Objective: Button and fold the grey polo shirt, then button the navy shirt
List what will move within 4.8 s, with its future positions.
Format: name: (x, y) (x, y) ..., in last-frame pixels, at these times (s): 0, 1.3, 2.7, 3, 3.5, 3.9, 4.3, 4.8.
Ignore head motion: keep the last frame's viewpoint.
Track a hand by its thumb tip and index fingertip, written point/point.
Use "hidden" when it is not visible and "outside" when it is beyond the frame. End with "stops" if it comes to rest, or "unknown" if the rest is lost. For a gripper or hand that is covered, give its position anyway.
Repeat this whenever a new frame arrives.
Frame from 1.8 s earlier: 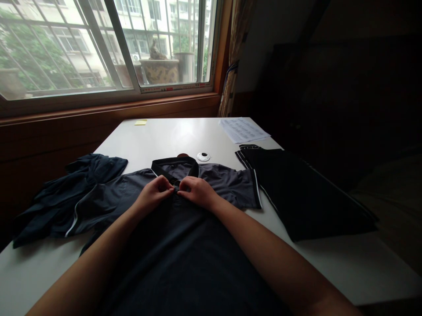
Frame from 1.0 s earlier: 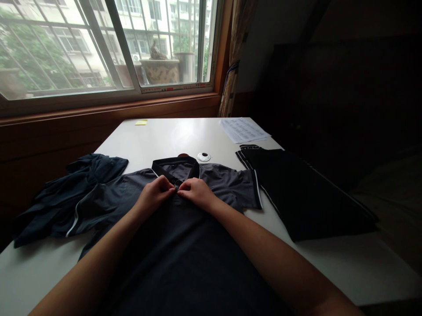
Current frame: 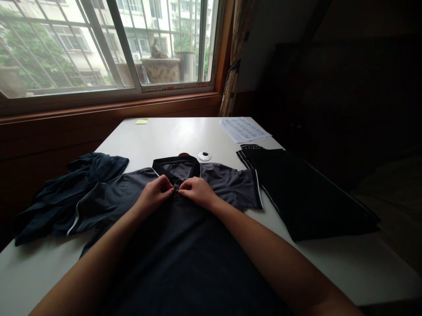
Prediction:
left hand: (174, 190)/(170, 190) (175, 191)/(174, 190) (175, 194)/(175, 191) (176, 193)/(176, 191) (174, 188)/(177, 184) (174, 188)/(175, 185) stops
right hand: (179, 192)/(179, 192) (179, 192)/(179, 191) (183, 188)/(177, 174) (183, 186)/(180, 182) (185, 187)/(183, 185) (186, 187)/(183, 185) (186, 185)/(182, 184) (180, 186)/(178, 186)

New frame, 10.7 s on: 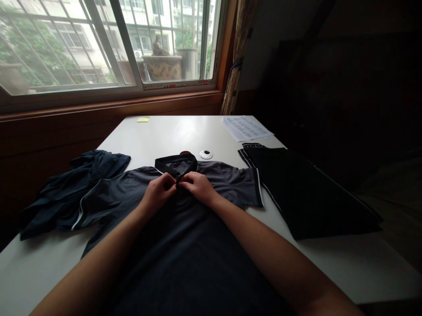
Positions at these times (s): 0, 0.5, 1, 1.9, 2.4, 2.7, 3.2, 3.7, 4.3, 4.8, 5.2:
right hand: (180, 184)/(180, 183) (180, 184)/(181, 183) (180, 184)/(180, 183) (180, 183)/(181, 183) (180, 183)/(181, 183) (181, 182)/(182, 183) (180, 182)/(181, 183) (182, 181)/(182, 180) (186, 182)/(180, 174) (188, 184)/(185, 181) (188, 183)/(185, 180)

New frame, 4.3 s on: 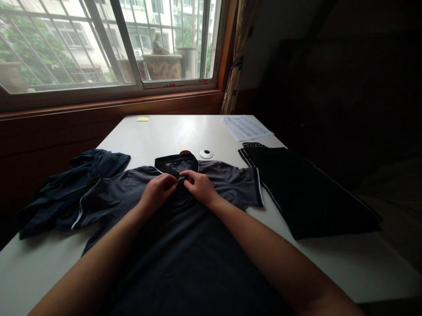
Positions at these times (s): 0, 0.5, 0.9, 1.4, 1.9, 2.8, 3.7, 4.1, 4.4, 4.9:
left hand: (176, 185)/(176, 183) (175, 186)/(176, 185) (176, 185)/(176, 185) (177, 184)/(175, 185) (175, 183)/(174, 184) (180, 190)/(176, 186) (173, 181)/(178, 175) (172, 181)/(176, 170) (173, 181)/(179, 171) (174, 180)/(180, 173)
right hand: (186, 181)/(180, 174) (188, 183)/(184, 180) stops

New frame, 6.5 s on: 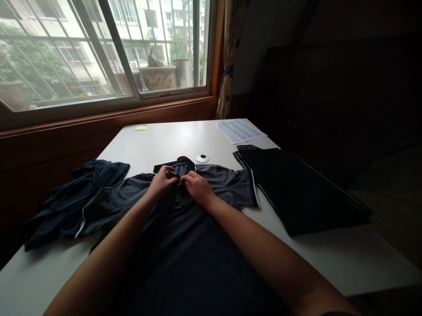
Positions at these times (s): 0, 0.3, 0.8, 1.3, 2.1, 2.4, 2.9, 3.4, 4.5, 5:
right hand: (185, 182)/(180, 182) (184, 182)/(180, 184) (185, 182)/(181, 182) (185, 182)/(182, 182) (186, 181)/(181, 181) (185, 181)/(181, 180) (184, 180)/(187, 176) stops

